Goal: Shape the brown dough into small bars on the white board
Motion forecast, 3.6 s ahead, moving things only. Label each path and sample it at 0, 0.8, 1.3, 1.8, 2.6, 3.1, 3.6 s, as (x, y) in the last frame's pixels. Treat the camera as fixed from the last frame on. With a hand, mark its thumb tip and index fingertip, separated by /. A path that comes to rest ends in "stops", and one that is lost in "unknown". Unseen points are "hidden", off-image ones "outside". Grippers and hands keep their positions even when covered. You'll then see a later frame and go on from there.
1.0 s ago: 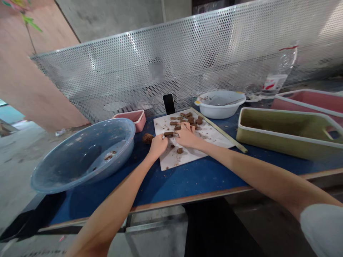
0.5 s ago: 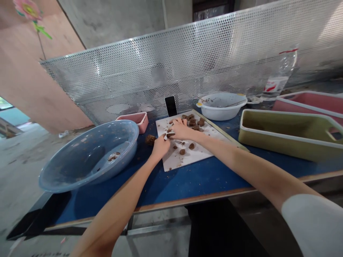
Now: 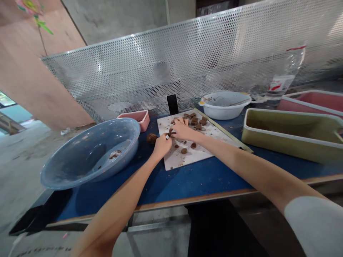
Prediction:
right hand: (171, 135)/(172, 134) (170, 134)/(170, 133) (169, 134)/(170, 134) (179, 126)/(177, 123) (189, 131)/(186, 130) stops

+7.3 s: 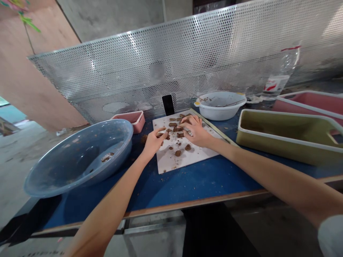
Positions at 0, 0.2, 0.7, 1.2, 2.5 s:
left hand: (169, 132)/(167, 129) (169, 137)/(167, 128) (170, 140)/(170, 131) (164, 138)/(168, 128) (164, 141)/(168, 131)
right hand: (184, 131)/(178, 129) (184, 132)/(178, 130) (183, 133)/(179, 131) (181, 136)/(178, 135) (173, 151)/(172, 148)

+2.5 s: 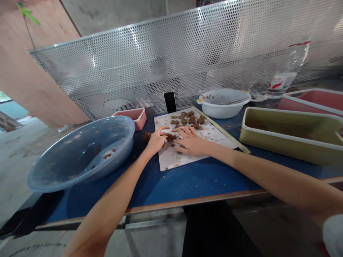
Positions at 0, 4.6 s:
left hand: (166, 138)/(170, 129) (176, 141)/(182, 137)
right hand: (174, 148)/(173, 145) (256, 121)/(253, 123)

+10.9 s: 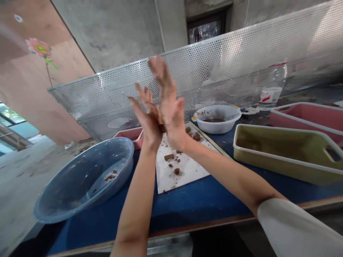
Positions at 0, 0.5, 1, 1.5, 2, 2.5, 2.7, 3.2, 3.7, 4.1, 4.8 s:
brown dough bar: (169, 157) (169, 157) (169, 157) (169, 157) (169, 157) (169, 157) (169, 157) (170, 158) (170, 157) (168, 151) (164, 140)
brown dough lump: (162, 127) (174, 123) (174, 123) (173, 123) (159, 121) (173, 111) (186, 137) (194, 141) (197, 140) (197, 140) (198, 137)
left hand: (124, 98)/(136, 81) (148, 94)/(151, 80) (150, 96)/(157, 83) (145, 103)/(155, 94) (129, 107)/(136, 100) unknown

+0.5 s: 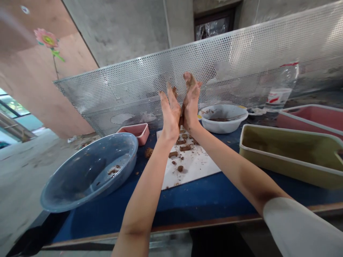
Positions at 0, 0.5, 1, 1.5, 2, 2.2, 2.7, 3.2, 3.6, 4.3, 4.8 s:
brown dough bar: (173, 154) (173, 154) (173, 154) (173, 154) (173, 154) (173, 154) (173, 155) (173, 154) (171, 148) (168, 138) (167, 138)
brown dough lump: (181, 119) (181, 120) (180, 119) (167, 116) (183, 105) (193, 135) (199, 139) (202, 138) (202, 138) (203, 135) (203, 135)
left hand: (157, 88)/(160, 74) (159, 90)/(166, 77) (153, 98)/(163, 89) (136, 101)/(143, 94) unknown
right hand: (197, 80)/(176, 68) (204, 83)/(187, 77) (197, 87)/(187, 82) (167, 96)/(162, 88) (171, 108)/(173, 89) (186, 132)/(184, 120) (193, 138)/(191, 133) (197, 134)/(195, 132) stops

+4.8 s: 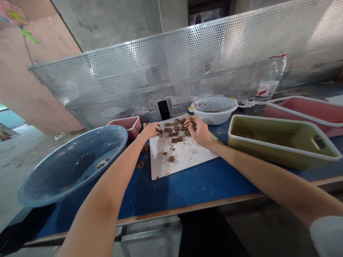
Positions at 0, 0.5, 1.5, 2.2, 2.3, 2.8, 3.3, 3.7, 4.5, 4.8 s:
brown dough lump: (193, 126) (194, 126) (194, 126) (193, 126) (193, 126) (194, 126) (199, 124) (198, 134) (197, 147) (197, 147)
right hand: (188, 123)/(187, 120) (188, 123)/(186, 120) (187, 123)/(186, 121) (187, 124)/(186, 122) (187, 124)/(186, 122) (187, 124)/(185, 122) (198, 111)/(199, 110) (187, 132)/(183, 121) (188, 135)/(188, 132) (189, 135)/(190, 131)

